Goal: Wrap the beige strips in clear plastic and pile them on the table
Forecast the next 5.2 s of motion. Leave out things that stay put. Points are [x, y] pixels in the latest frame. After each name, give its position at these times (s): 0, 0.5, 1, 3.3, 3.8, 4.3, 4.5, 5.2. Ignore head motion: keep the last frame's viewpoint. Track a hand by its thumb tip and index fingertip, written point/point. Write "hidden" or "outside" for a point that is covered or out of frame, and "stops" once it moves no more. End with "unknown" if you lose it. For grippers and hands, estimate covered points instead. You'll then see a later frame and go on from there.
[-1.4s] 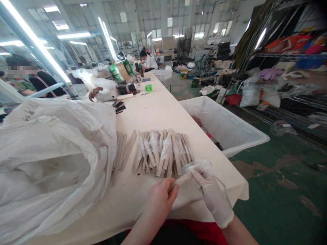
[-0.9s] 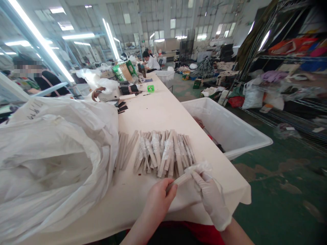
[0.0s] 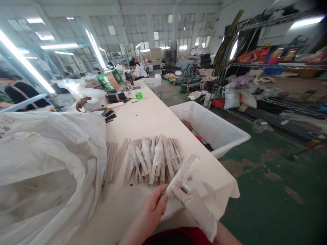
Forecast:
clear plastic sleeves: [188, 184] [179, 188] [175, 189] hidden hidden [175, 185] [180, 180] [192, 174]
bunch of beige strips: [115, 161] [115, 161] [115, 161] hidden [111, 159] [143, 166] [160, 170] [167, 171]
left hand: [167, 196]/[169, 193] [167, 191]/[165, 200] [164, 195]/[162, 204] unknown
right hand: [173, 188]/[175, 196] [183, 175]/[176, 179] [178, 172]/[171, 175] unknown

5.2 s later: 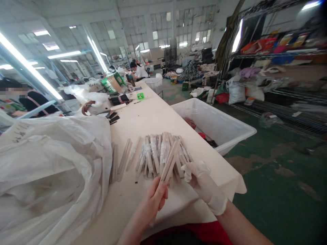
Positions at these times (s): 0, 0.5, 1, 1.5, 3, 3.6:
clear plastic sleeves: [193, 169] [199, 164] [197, 163] [207, 164] [209, 177] [208, 182]
bunch of beige strips: [168, 167] [163, 185] [164, 187] [166, 188] [166, 199] [167, 201]
left hand: [166, 181]/[169, 187] [162, 201]/[162, 212] [161, 207]/[161, 219] [161, 208]/[161, 218] [159, 214]/[159, 229] [159, 216]/[161, 230]
right hand: [187, 163]/[189, 174] [194, 156]/[196, 168] [193, 157]/[195, 166] [193, 164]/[189, 162] [188, 167]/[189, 171] [190, 168]/[190, 172]

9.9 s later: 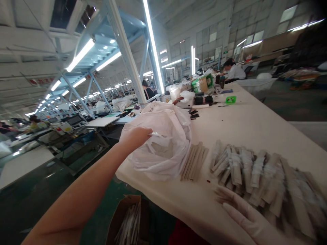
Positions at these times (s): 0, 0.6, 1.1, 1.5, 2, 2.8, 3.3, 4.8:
clear plastic sleeves: [159, 138] [222, 187] [256, 207] [255, 217] [262, 219] [230, 192] [278, 221] outside
left hand: [150, 135]/[149, 136] [210, 177]/[212, 182] [245, 190]/[242, 193] [239, 195]/[232, 188] [234, 201]/[232, 194] [216, 190]/[214, 193] [244, 202]/[236, 202] [315, 232]/outside
right hand: [227, 202]/[217, 187] [212, 202]/[205, 171] [242, 219]/[227, 190] [247, 231]/[238, 229] [252, 210]/[260, 231] outside outside/[311, 217] outside

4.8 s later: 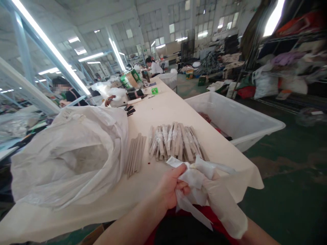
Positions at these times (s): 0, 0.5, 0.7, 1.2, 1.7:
clear plastic sleeves: [193, 180] [256, 186] [275, 202] [270, 209] [260, 200]
left hand: [184, 164]/[183, 171] [263, 169]/[249, 172] [297, 195]/[267, 195] [283, 212]/[261, 212] [238, 178]/[229, 182]

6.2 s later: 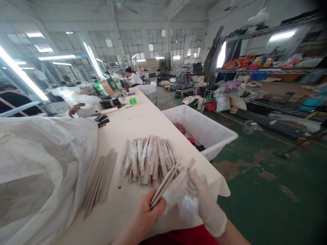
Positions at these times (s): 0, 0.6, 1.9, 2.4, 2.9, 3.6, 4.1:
clear plastic sleeves: [185, 200] [182, 204] [185, 193] [192, 194] [202, 182] [183, 202] hidden
bunch of beige strips: [165, 184] [127, 152] [173, 173] [169, 168] [171, 194] [169, 182] [168, 184]
left hand: [168, 199]/[162, 205] [133, 157]/[134, 162] [173, 191]/[170, 195] [167, 184]/[167, 190] [168, 211]/[164, 223] [165, 200]/[161, 209] [163, 199]/[159, 209]
right hand: [185, 174]/[183, 181] [181, 177]/[175, 172] [182, 178]/[178, 174] [183, 175]/[185, 184] [193, 165]/[195, 171] [173, 188]/[170, 192] unknown

